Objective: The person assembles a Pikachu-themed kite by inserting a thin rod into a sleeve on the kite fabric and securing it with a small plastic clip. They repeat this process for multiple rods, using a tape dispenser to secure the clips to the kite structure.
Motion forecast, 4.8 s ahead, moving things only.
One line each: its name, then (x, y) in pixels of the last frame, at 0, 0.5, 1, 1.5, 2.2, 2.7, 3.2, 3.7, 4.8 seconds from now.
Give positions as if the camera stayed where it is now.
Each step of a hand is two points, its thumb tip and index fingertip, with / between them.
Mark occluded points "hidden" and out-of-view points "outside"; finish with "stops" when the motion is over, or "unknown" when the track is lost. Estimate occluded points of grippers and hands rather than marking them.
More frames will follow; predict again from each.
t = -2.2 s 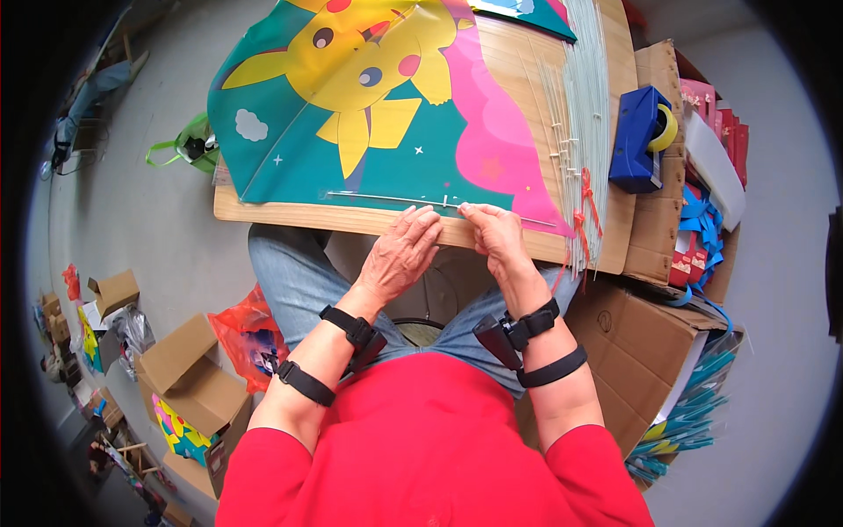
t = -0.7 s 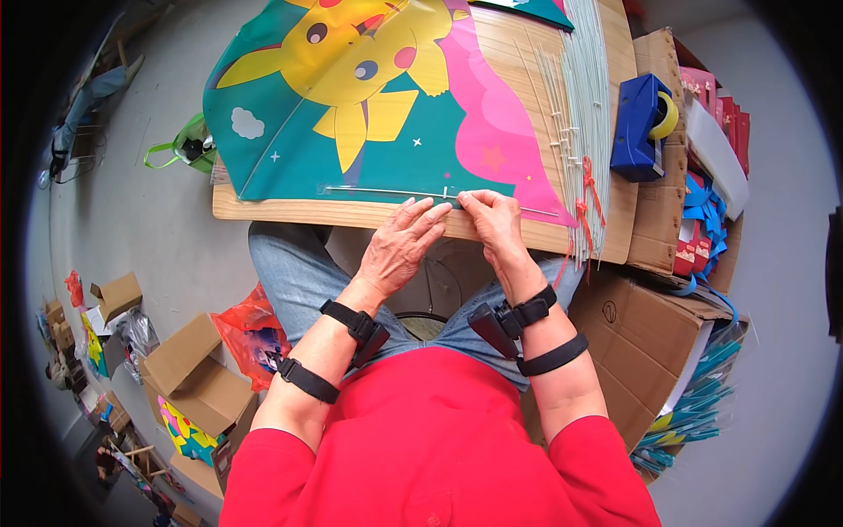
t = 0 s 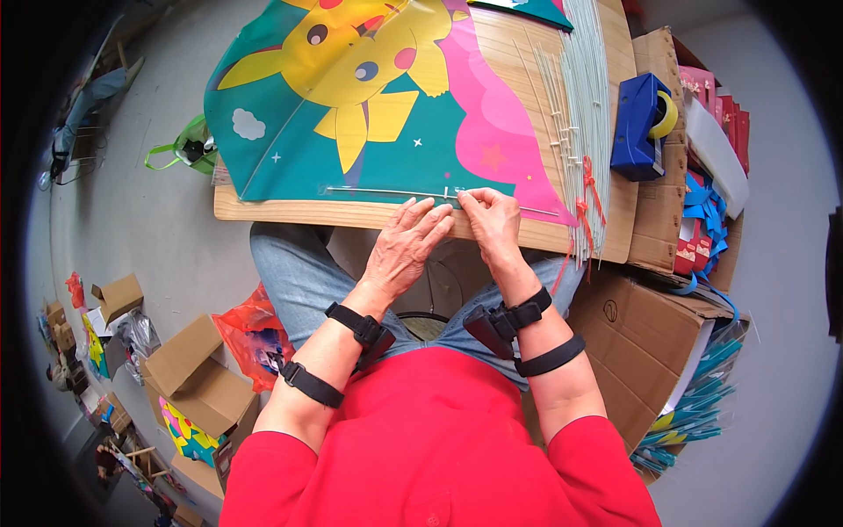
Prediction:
piece of clear tape: hidden hidden hidden hidden hidden (643, 151) (634, 170) (635, 161) (625, 191)
left hand: (429, 240)/(449, 217) (428, 240)/(449, 216) (422, 239)/(451, 216) (419, 238)/(448, 213) (427, 247)/(466, 226) (445, 276)/(482, 252) (439, 280)/(479, 251) (440, 282)/(481, 250) (449, 281)/(489, 252)
right hand: (461, 196)/(463, 200) (459, 200)/(464, 199) (461, 188)/(486, 185) (449, 191)/(474, 195) (647, 157)/(643, 161) (647, 158)/(643, 158) (631, 176)/(629, 171) (641, 168)/(636, 173) (621, 190)/(619, 195)

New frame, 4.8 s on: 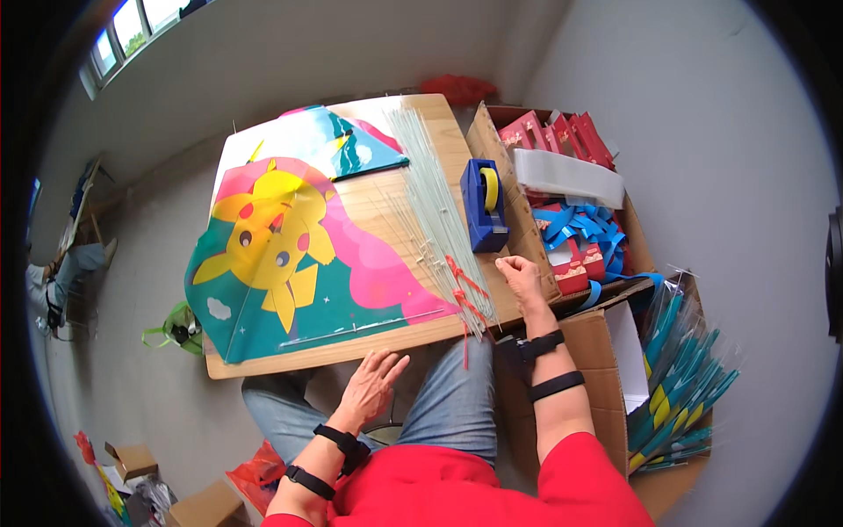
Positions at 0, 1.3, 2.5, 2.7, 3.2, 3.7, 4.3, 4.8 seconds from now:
piece of clear tape: (497, 261) (360, 327) (362, 327) (362, 327) (361, 327) (362, 318) hidden hidden
left hand: (389, 391)/(406, 359) (343, 371)/(350, 346) (339, 373)/(348, 337) (339, 373)/(347, 338) (343, 369)/(351, 336) (344, 369)/(351, 336) (345, 369)/(351, 337) (350, 360)/(354, 329)
right hand: (493, 263)/(495, 267) (359, 329)/(364, 332) (360, 330)/(365, 331) (361, 330)/(366, 331) (361, 330)/(367, 330) (365, 312)/(377, 312) (362, 313)/(372, 312) (371, 339)/(365, 326)

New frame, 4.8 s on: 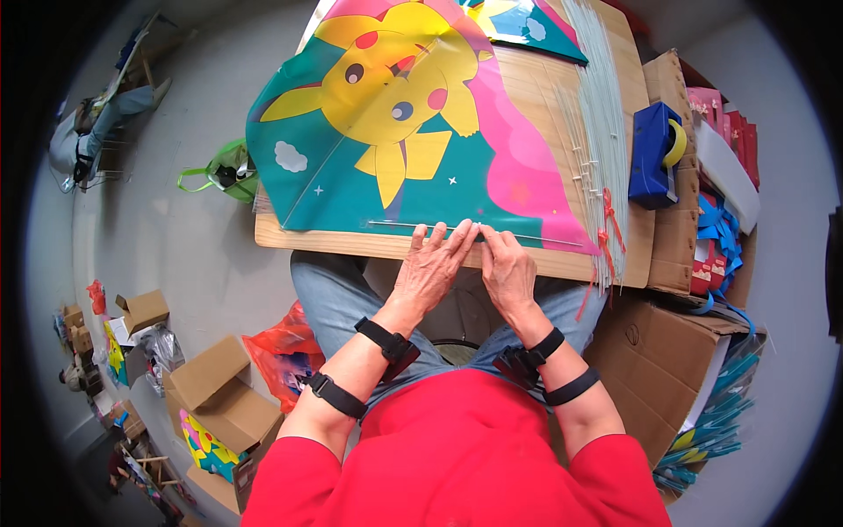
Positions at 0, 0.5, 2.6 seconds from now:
teal and pink Pikachu kite: (412, 136) (412, 136) (376, 186)
left hand: (449, 260)/(471, 226) (394, 274)/(379, 222) (339, 253)/(352, 248)
right hand: (487, 245)/(486, 228) (483, 265)/(490, 229) (500, 218)/(506, 208)

